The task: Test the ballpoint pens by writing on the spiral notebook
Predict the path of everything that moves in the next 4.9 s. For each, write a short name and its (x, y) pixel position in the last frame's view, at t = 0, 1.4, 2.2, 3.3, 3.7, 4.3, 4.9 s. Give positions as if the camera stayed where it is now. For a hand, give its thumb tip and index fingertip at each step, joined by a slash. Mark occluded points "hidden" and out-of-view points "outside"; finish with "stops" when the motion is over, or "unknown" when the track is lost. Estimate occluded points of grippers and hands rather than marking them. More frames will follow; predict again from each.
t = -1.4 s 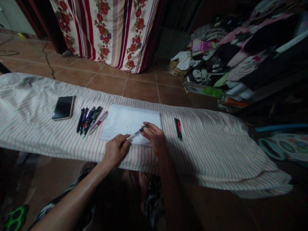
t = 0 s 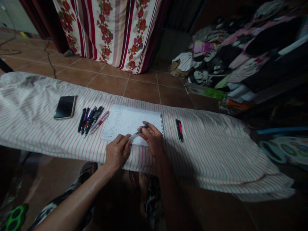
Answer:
right hand: (143, 128)/(144, 123) (150, 126)/(151, 123) (149, 127)/(149, 122) (145, 131)/(145, 126) (144, 130)/(144, 126) (143, 131)/(143, 127) (142, 128)/(143, 125)

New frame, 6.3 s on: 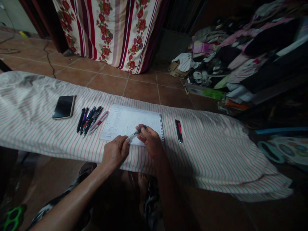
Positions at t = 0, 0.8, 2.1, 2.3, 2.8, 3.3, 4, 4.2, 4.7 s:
black pen grip section: (141, 130) (142, 131) (141, 131) (141, 130) (142, 133) (140, 132) (134, 135) (134, 135) (141, 131)
left hand: (128, 141)/(128, 138) (129, 141)/(130, 140) (129, 141)/(130, 141) (128, 141)/(129, 141) (130, 142)/(131, 143) (127, 141)/(129, 140) (131, 141)/(132, 147) (131, 141)/(131, 147) (131, 142)/(130, 149)
right hand: (141, 128)/(140, 126) (142, 129)/(143, 126) (143, 130)/(143, 126) (144, 128)/(146, 122) (144, 128)/(147, 123) (142, 127)/(144, 125) (134, 132)/(134, 129) (134, 131)/(134, 129) (143, 126)/(144, 124)

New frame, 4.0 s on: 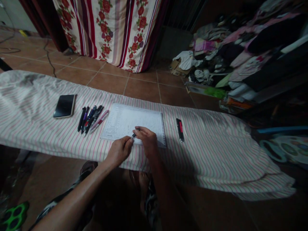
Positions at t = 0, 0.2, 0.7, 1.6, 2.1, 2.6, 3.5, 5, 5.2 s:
black pen grip section: (135, 134) (135, 134) (142, 130) (146, 127) stops
right hand: (135, 131)/(135, 128) (135, 130)/(135, 128) (144, 126)/(145, 123) (139, 128)/(139, 133) (136, 131)/(133, 132) (135, 132)/(138, 123) (138, 132)/(140, 123) (146, 129)/(146, 126) (145, 129)/(145, 127)

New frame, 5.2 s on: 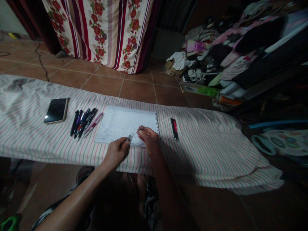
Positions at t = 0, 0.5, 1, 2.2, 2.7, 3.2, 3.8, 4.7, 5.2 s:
black pen grip section: (141, 128) (141, 128) (141, 128) (141, 130) (142, 126) (141, 127) (135, 130) (132, 132) (130, 133)
right hand: (139, 130)/(140, 128) (134, 134)/(133, 133) (135, 137)/(134, 134) (139, 131)/(138, 128) (142, 131)/(143, 124) (139, 130)/(139, 126) (136, 129)/(136, 127) (133, 132)/(132, 127) (130, 135)/(129, 129)

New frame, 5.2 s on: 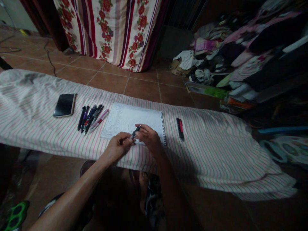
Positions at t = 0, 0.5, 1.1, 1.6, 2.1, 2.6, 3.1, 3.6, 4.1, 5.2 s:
clear ballpoint pen: (132, 137) (130, 137) (131, 137) (133, 137) (132, 136) (132, 136) (131, 136) (132, 136) (131, 135) (124, 133)
black pen grip section: (136, 131) (136, 130) (136, 130) (137, 130) (137, 128) (137, 128) (136, 128) (135, 130) (134, 129) (127, 127)
left hand: (134, 141)/(134, 140) (132, 138)/(131, 136) (135, 138)/(131, 136) (135, 138)/(135, 140) (135, 138)/(133, 140) (134, 137)/(134, 140) (133, 137)/(132, 139) (132, 136)/(135, 143) (134, 136)/(132, 140) (127, 134)/(126, 135)
right hand: (136, 133)/(135, 127) (133, 131)/(135, 133) (137, 131)/(134, 129) (137, 131)/(134, 127) (133, 130)/(134, 129) (133, 130)/(133, 129) (133, 129)/(132, 128) (138, 129)/(133, 125) (136, 128)/(133, 124) (138, 136)/(138, 135)

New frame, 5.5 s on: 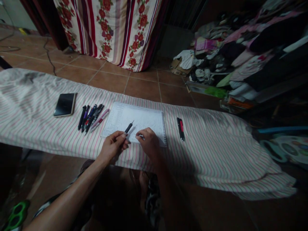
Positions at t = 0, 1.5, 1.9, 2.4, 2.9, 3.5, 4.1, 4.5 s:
clear ballpoint pen: (126, 133) (130, 136) stops
black pen grip section: (128, 128) (134, 132) (135, 134) stops
left hand: (128, 135)/(126, 136) (133, 138)/(130, 141) (132, 140)/(131, 143) stops
right hand: (137, 136)/(136, 136) (147, 127)/(147, 124) (146, 128)/(144, 124) (145, 128)/(144, 125) stops

